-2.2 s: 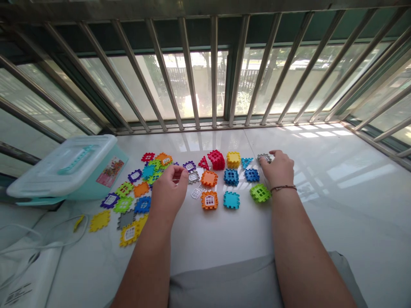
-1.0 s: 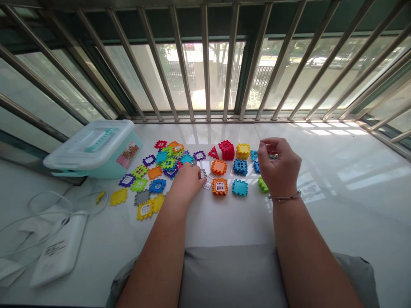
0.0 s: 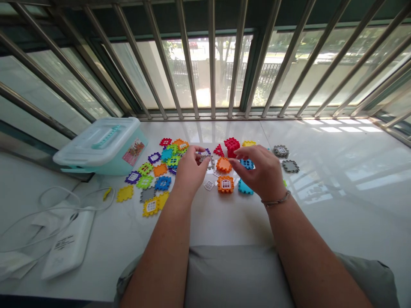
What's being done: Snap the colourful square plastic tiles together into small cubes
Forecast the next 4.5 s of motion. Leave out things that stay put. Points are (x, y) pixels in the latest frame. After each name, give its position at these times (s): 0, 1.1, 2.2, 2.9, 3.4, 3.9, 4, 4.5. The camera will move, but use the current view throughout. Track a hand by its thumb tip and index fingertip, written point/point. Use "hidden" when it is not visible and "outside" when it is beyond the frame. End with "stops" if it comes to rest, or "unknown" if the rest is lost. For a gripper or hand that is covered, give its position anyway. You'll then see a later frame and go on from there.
grey square tile with white window: (204, 157) (224, 156) (236, 143) (285, 146) (282, 148) (280, 148) stops
left hand: (208, 159)/(205, 154) (225, 158)/(220, 154) (221, 152)/(214, 144) (209, 151)/(206, 148) (214, 155)/(213, 156) (214, 158)/(214, 160) (214, 157)/(214, 160) (162, 162)/(145, 166)
right hand: (229, 160)/(234, 156) (224, 166)/(220, 155) (234, 157)/(240, 147) (279, 149)/(291, 144) (277, 153)/(287, 146) (277, 152)/(287, 146) (278, 149)/(288, 145) (284, 137)/(286, 135)

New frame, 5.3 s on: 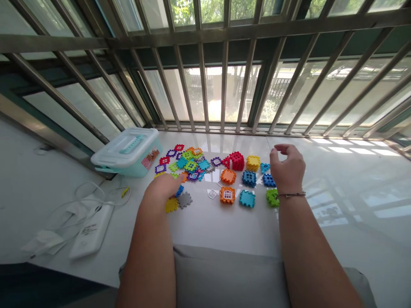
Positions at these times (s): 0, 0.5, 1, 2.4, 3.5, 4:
purple square window tile: (216, 161) (216, 161) (216, 161) hidden (211, 182) (209, 178)
left hand: (187, 176)/(180, 188) (197, 179)/(192, 185) (217, 175)/(217, 166) (211, 174)/(210, 168) (214, 177)/(207, 175) (217, 179)/(208, 175)
right hand: (274, 150)/(274, 148) (269, 151)/(268, 149) (262, 152)/(262, 151) (257, 154)/(257, 153) (247, 159)/(247, 159) (246, 160)/(246, 160)

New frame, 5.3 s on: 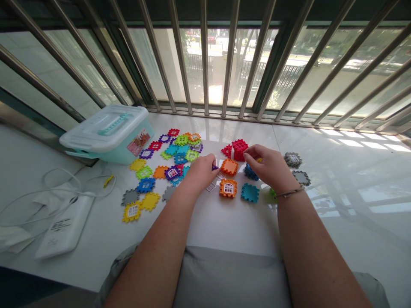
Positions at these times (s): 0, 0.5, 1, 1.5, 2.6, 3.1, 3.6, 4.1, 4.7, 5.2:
purple square window tile: (215, 167) (211, 161) hidden hidden (216, 161) (217, 162) (217, 162) (216, 163) (218, 163) (219, 156)
left hand: (217, 170)/(214, 169) (213, 160)/(212, 160) (212, 157)/(210, 166) (222, 157)/(211, 168) (227, 156)/(214, 167) (224, 157)/(215, 168) (220, 153)/(219, 167) (208, 135)/(221, 153) (209, 135)/(224, 151) (224, 149)/(225, 146)
right hand: (246, 156)/(245, 157) (246, 155)/(244, 157) (247, 155)/(245, 156) (241, 155)/(240, 158) (227, 156)/(231, 167) (225, 158)/(232, 169) (224, 165)/(225, 168) (217, 175)/(218, 159) (219, 171)/(215, 157) (222, 167)/(218, 146)

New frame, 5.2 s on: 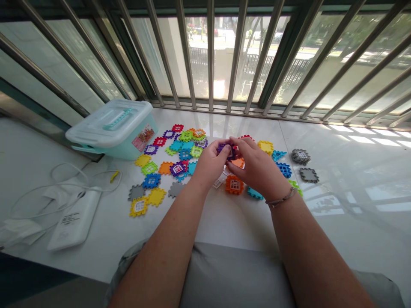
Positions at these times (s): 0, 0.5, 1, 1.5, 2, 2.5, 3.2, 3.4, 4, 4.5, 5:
purple square window tile: (226, 151) (228, 151) (235, 146) (238, 149) (235, 152) (245, 151) (253, 151) (258, 150) (291, 156) (286, 165) (284, 164)
left hand: (232, 145)/(232, 142) (234, 143)/(233, 142) (234, 147)/(233, 144) (231, 144)/(230, 147) (230, 148)/(226, 148) (232, 148)/(231, 151) (237, 156)/(236, 159) (234, 153)/(233, 156) (228, 149)/(227, 153) stops
right hand: (230, 163)/(226, 141) (231, 160)/(224, 142) (237, 156)/(234, 141) (238, 159)/(236, 146) (232, 161)/(233, 148) (241, 156)/(244, 142) (247, 155)/(254, 145) (251, 153)/(259, 144) (282, 161)/(297, 150) (281, 169)/(290, 155) (280, 168)/(287, 155)

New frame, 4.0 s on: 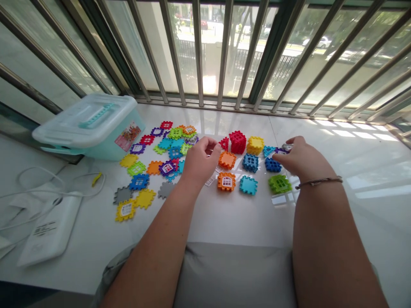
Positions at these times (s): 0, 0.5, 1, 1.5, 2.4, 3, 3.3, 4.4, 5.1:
purple square window tile: (281, 151) (277, 160) (275, 159) (273, 159) (287, 154) (306, 157) (309, 169) (310, 190) (304, 189)
left hand: (219, 146)/(219, 150) (219, 147)/(219, 150) (220, 147)/(219, 151) (222, 150)/(221, 153) (225, 154)/(224, 158) (222, 153)/(220, 156) (214, 144)/(211, 146) (203, 138)/(203, 142) (205, 144)/(203, 147)
right hand: (273, 156)/(287, 145) (272, 164)/(281, 150) (271, 163)/(278, 150) (267, 162)/(277, 152) (280, 159)/(287, 151) (298, 164)/(303, 152) (305, 179)/(309, 165) (373, 164)/(356, 164) (305, 187)/(304, 185)

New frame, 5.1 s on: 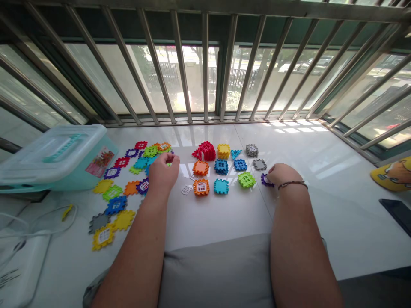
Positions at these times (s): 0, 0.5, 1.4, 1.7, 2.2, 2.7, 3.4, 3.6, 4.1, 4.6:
purple square window tile: (266, 180) (265, 178) (265, 178) (264, 173) (266, 183) (267, 184) (183, 180) (190, 176) (177, 157) (182, 158)
left hand: (176, 157)/(176, 160) (174, 160)/(171, 159) (142, 177)/(126, 179) (161, 177)/(161, 169) (167, 183)/(174, 176) unknown
right hand: (267, 178)/(267, 176) (268, 171)/(271, 177) (224, 156)/(230, 165) (262, 172)/(268, 169) (264, 185)/(271, 186) (266, 186)/(269, 191) (190, 190)/(196, 181) (190, 186)/(197, 176) (213, 173)/(219, 164) (215, 173)/(216, 165)

